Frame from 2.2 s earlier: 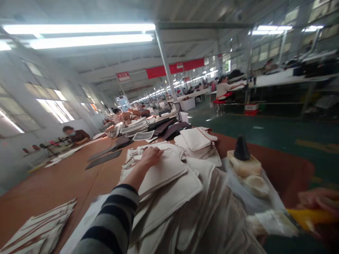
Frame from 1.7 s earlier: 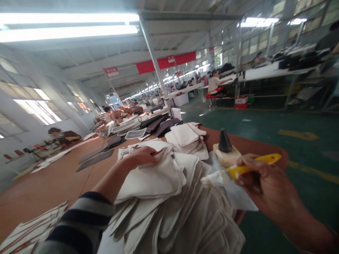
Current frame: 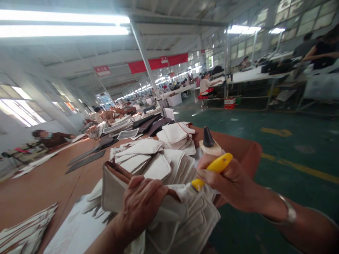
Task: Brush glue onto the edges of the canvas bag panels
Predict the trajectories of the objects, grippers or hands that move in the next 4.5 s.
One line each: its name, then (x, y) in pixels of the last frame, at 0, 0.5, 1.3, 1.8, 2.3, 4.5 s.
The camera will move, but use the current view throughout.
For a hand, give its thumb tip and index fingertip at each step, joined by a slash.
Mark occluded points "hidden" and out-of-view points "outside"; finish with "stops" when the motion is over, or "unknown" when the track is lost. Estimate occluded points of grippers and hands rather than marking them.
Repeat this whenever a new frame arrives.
yellow-handled glue brush: (204, 179) (197, 167) (189, 153) (175, 160) (183, 160) hidden
cream canvas panel with brown trim: (142, 195) (169, 128) (138, 219) (157, 228) (155, 234) hidden
left hand: (163, 189)/(166, 192) (130, 116)/(134, 120) (142, 172)/(137, 181) (157, 187)/(155, 187) (158, 195)/(155, 200) (124, 153)/(125, 152)

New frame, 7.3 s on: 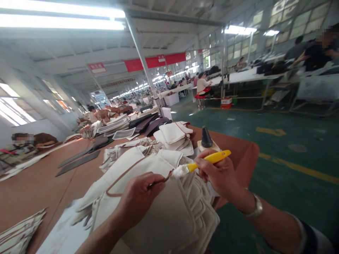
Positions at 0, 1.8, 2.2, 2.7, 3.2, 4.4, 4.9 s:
yellow-handled glue brush: (200, 164) (254, 165) (207, 156) (189, 151) (191, 150) hidden hidden
cream canvas panel with brown trim: (148, 215) (149, 229) (155, 218) (161, 215) (161, 216) hidden outside
left hand: (163, 182)/(166, 184) (140, 191)/(136, 187) (160, 177)/(158, 176) (167, 176)/(166, 175) (171, 180)/(171, 181) unknown
right hand: (199, 157)/(201, 160) (253, 156)/(256, 157) (207, 149)/(210, 151) (185, 146)/(188, 148) (189, 144)/(191, 147) unknown

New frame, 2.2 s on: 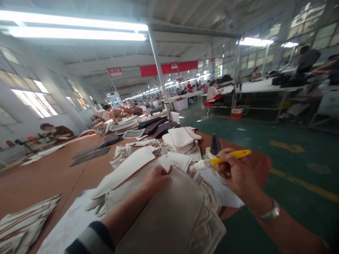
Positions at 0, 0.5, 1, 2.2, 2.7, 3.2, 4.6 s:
yellow-handled glue brush: (219, 160) (200, 154) (202, 153) hidden hidden (236, 179) (212, 166)
cream canvas panel with brown trim: (162, 215) (169, 212) (169, 212) outside outside hidden hidden
cream canvas panel with brown trim: hidden hidden hidden (155, 186) (155, 186) (151, 193) (163, 215)
left hand: (168, 176)/(166, 176) (176, 176)/(174, 176) (180, 180)/(180, 182) unknown
right hand: (219, 153)/(221, 156) (197, 149)/(199, 151) (201, 147)/(202, 150) unknown

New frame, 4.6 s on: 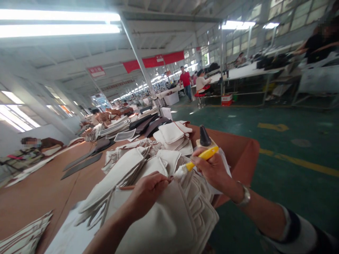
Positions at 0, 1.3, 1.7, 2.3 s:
yellow-handled glue brush: (196, 162) hidden (239, 154) (196, 154)
cream canvas panel with brown trim: (151, 219) (158, 147) (135, 216) (155, 216)
left hand: (168, 181)/(169, 189) (111, 119)/(119, 123) (111, 188)/(109, 189) (158, 174)/(159, 175)

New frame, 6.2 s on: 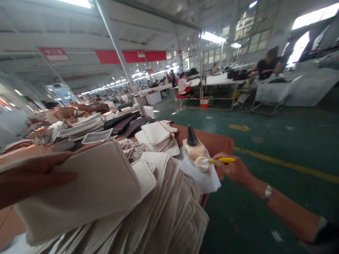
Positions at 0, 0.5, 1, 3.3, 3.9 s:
yellow-handled glue brush: (218, 161) (213, 170) (227, 161) (238, 159) (172, 166)
cream canvas panel with brown trim: (82, 189) (131, 215) (127, 234) outside outside
left hand: (80, 168)/(89, 163) (146, 176)/(143, 176) (148, 188)/(147, 190) (100, 193)/(96, 200) (127, 202)/(127, 200)
right hand: (215, 160)/(212, 161) (212, 171)/(207, 170) (223, 156)/(223, 158) (239, 147)/(242, 155) (171, 157)/(175, 159)

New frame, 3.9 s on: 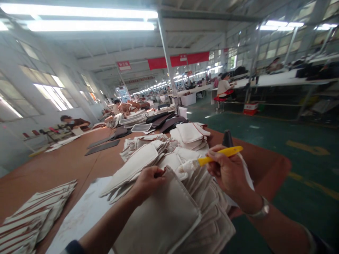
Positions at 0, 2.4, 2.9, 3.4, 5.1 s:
yellow-handled glue brush: (209, 159) hidden hidden (274, 178) (292, 200)
cream canvas panel with brown trim: (159, 215) outside hidden hidden hidden
cream canvas panel with brown trim: (131, 168) (131, 168) (143, 160) (146, 161) (163, 191)
left hand: (166, 178)/(165, 177) (26, 242)/(35, 244) (147, 148)/(145, 147) (155, 146)/(153, 145) (196, 198)/(191, 200)

